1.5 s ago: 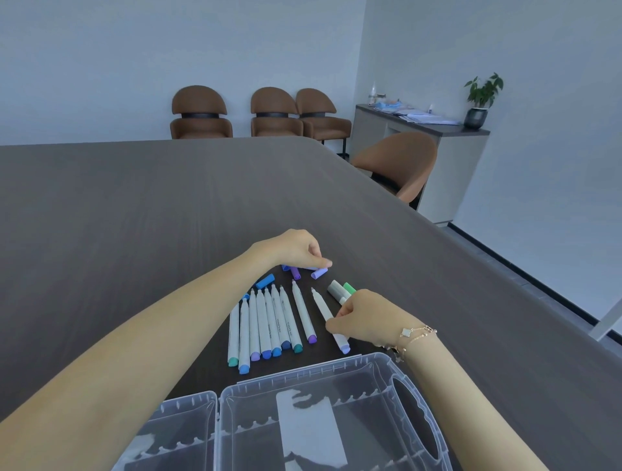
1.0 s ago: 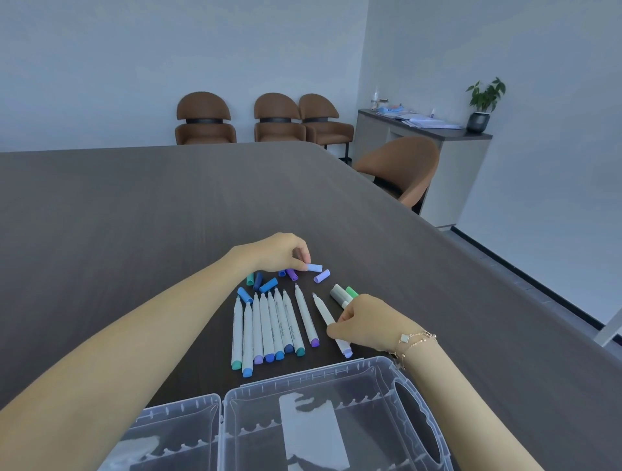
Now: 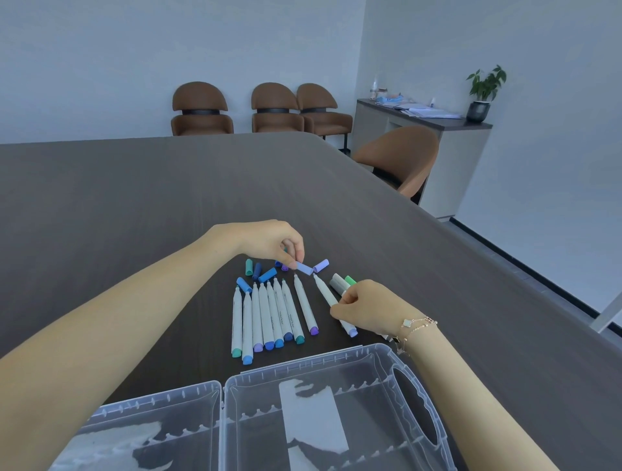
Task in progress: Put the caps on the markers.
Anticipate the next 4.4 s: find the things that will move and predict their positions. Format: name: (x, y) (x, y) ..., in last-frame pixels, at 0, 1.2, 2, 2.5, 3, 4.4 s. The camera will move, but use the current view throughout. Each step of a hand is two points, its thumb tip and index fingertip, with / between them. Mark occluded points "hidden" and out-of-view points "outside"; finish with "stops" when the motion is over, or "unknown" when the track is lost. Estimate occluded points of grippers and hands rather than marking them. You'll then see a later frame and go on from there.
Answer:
periwinkle marker: (335, 306) (327, 306) hidden hidden hidden (377, 315)
periwinkle cap: (304, 269) (322, 273) (339, 287) stops
purple marker: (306, 305) (306, 305) (326, 298) (340, 297) (325, 295) hidden
purple cap: (286, 267) (286, 267) (286, 267) (292, 263) (298, 268) (330, 283)
left hand: (297, 266)/(300, 264) (327, 261)/(327, 263) (298, 255)/(287, 259) (291, 265)/(292, 261) (296, 266)/(304, 266) (256, 246)/(256, 249)
right hand: (331, 300)/(336, 311) (321, 304)/(321, 313) (333, 305)/(333, 290) (347, 296)/(346, 290) (329, 294)/(333, 297) (290, 307)/(295, 291)

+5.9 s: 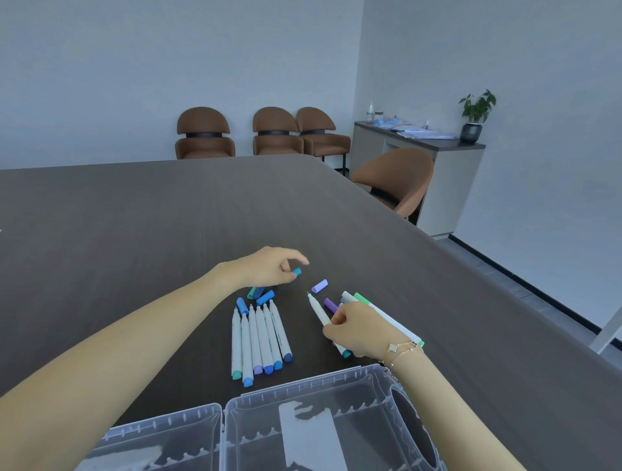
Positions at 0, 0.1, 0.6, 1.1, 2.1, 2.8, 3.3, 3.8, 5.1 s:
teal marker: (328, 325) (327, 326) (321, 327) (325, 322) (330, 327) hidden hidden hidden (348, 335)
teal cap: (296, 272) (301, 273) (301, 289) (310, 290) (314, 305) (321, 308) stops
navy marker: (281, 331) (281, 331) (281, 331) (281, 331) (281, 331) (308, 331) (316, 325) (309, 321) hidden
navy cap: (259, 292) (259, 292) (259, 292) (259, 292) (259, 292) (267, 287) (274, 283) (283, 290) (308, 305)
left hand: (295, 273)/(306, 265) (301, 273)/(309, 271) (305, 277)/(300, 278) (313, 281)/(311, 283) (268, 267)/(264, 275) (279, 292)/(267, 296) (272, 285)/(275, 280) (281, 286)/(287, 284) (283, 300)/(274, 301)
right hand: (326, 323)/(331, 328) (323, 323)/(329, 325) (314, 322)/(321, 326) (321, 315)/(325, 326) (321, 322)/(332, 325) (301, 340)/(314, 337) (319, 327)/(326, 326) (312, 325)/(316, 320) (279, 341)/(288, 335)

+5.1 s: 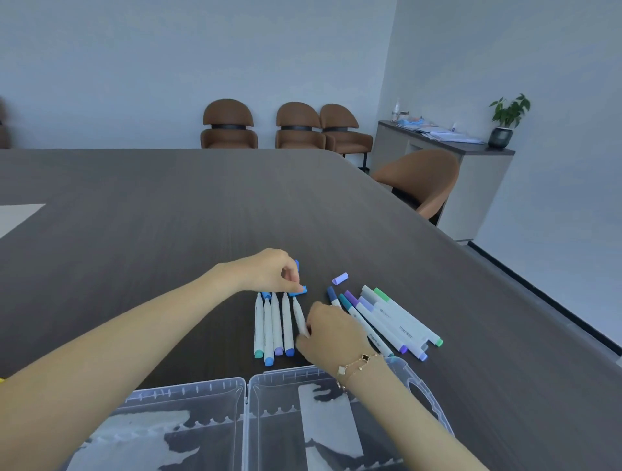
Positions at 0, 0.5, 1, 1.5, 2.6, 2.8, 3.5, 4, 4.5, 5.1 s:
cerulean blue marker: (302, 324) (330, 313) (321, 314) (322, 302) (342, 315) stops
cerulean blue cap: (298, 290) (297, 280) (303, 285) (310, 273) (323, 292) stops
royal blue marker: (288, 325) (288, 325) (288, 325) (288, 325) (312, 322) (317, 322) (316, 311) (316, 315) (323, 318) hidden
royal blue cap: (296, 264) (296, 264) (296, 264) (296, 264) (296, 264) (296, 270) (301, 275) (308, 280) (313, 285) (310, 289)
left hand: (305, 288)/(296, 289) (297, 279)/(298, 278) (300, 280)/(304, 282) (314, 262)/(316, 262) (279, 257)/(274, 258) (305, 259)/(293, 265) (306, 270)/(305, 271) (311, 273)/(308, 277) (316, 266)/(308, 277) (266, 266)/(258, 275)
right hand: (300, 327)/(309, 321) (325, 318)/(333, 319) (318, 317)/(327, 314) (316, 299)/(326, 301) (295, 325)/(299, 299) (311, 326)/(322, 290) (309, 304)/(319, 315) (312, 307)/(322, 320) (318, 306)/(326, 320) (291, 319)/(303, 290)

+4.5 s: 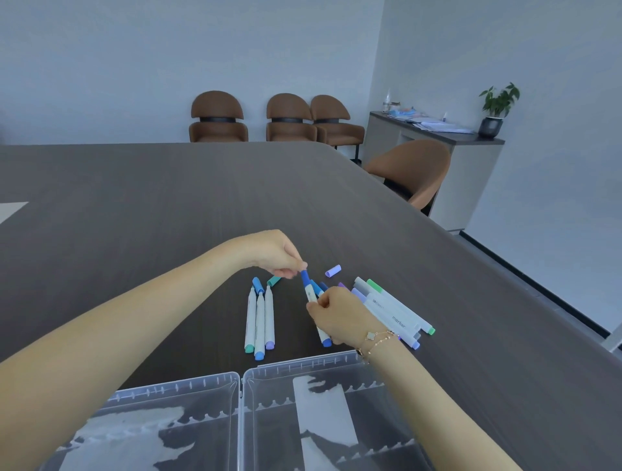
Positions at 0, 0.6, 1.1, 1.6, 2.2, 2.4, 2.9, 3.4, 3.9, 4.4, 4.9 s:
royal blue marker: (317, 311) hidden hidden hidden hidden hidden hidden hidden hidden (345, 317) (345, 317)
lavender marker: (269, 318) (269, 318) (273, 310) (301, 301) (290, 318) (293, 314) (299, 305) (318, 305) (319, 311) stops
lavender cap: (333, 271) (333, 271) (333, 271) (314, 244) (272, 266) (275, 270) (281, 275) (306, 280) hidden hidden hidden
mint green marker: (251, 320) (251, 320) (251, 320) (251, 320) (251, 320) (251, 320) (251, 320) (251, 320) (248, 333) (241, 313) (243, 308)
left hand: (309, 259)/(301, 270) (258, 260)/(250, 269) (323, 245)/(319, 250) (316, 239)/(321, 248) (278, 254)/(276, 258) (281, 260)/(277, 265) (289, 260)/(283, 268) (253, 297)/(236, 311) (266, 320)/(243, 329) (253, 307)/(243, 317) (250, 307)/(244, 312)
right hand: (311, 299)/(320, 312) (285, 312)/(296, 283) (266, 317)/(282, 316) (296, 313)/(307, 322) (284, 310)/(277, 321) (289, 307)/(283, 316) (293, 301)/(283, 315) (311, 300)/(325, 297) (289, 267)/(273, 251) (290, 275)/(287, 275) (288, 283)/(279, 282)

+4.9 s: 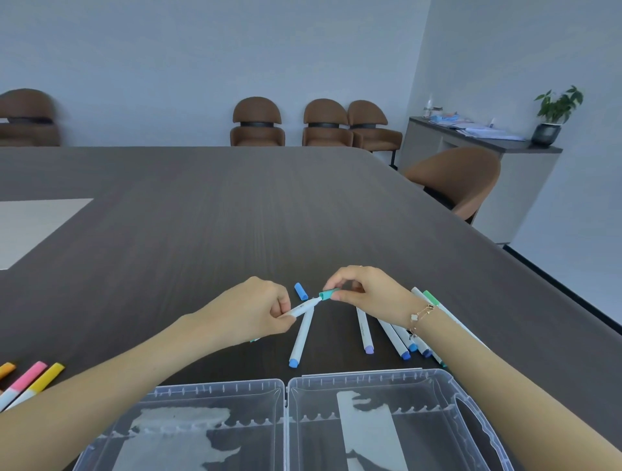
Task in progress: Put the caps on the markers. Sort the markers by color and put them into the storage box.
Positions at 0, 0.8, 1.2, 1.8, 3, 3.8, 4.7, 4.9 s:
mint green marker: (290, 315) (268, 313) hidden hidden hidden hidden (251, 341) (251, 341)
mint green cap: (327, 294) (291, 296) stops
sky blue marker: (302, 335) (302, 335) (307, 333) (328, 320) (326, 322) (317, 324) stops
sky blue cap: (301, 291) (301, 291) (328, 295) (351, 286) (333, 294) (322, 295) stops
lemon yellow marker: hidden outside outside outside outside outside (15, 439) (86, 447)
left hand: (294, 314)/(287, 318) (279, 307)/(267, 313) (314, 333)/(294, 343) (330, 322)/(312, 334) (338, 319)/(313, 334) outside outside (59, 448)/outside
right hand: (332, 292)/(322, 290) (311, 270)/(307, 273) (324, 285)/(324, 280) (354, 277)/(347, 280) (352, 283)/(347, 285) (140, 351)/(123, 367) (48, 385)/(59, 373) (68, 384)/(87, 383)

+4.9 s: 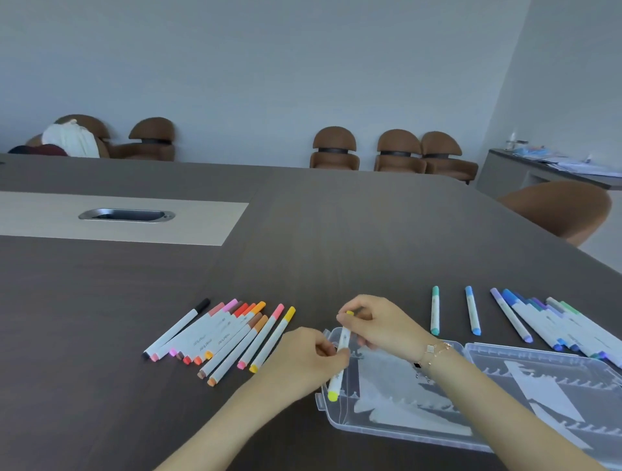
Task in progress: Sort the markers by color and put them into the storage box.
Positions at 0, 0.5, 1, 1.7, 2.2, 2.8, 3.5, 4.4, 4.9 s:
lemon yellow marker: (341, 356) (349, 373) (350, 378) (339, 377) stops
golden yellow marker: (273, 339) (273, 339) (273, 339) (273, 339) (276, 345) (281, 341) (352, 376) (351, 384) (351, 384)
left hand: (349, 345)/(340, 364) (363, 380)/(344, 382) (362, 381)/(344, 386) (341, 385)/(325, 389) (264, 375)/(278, 354) (277, 371)/(288, 358) (368, 411)/(363, 406) (205, 362)/(211, 349) (218, 357)/(232, 336)
right hand: (338, 311)/(339, 315) (338, 330)/(347, 326) (340, 343)/(343, 330) (329, 340)/(333, 331) (283, 304)/(290, 310) (276, 302)/(285, 304) (336, 342)/(341, 331) (265, 302)/(264, 294) (258, 301)/(260, 299)

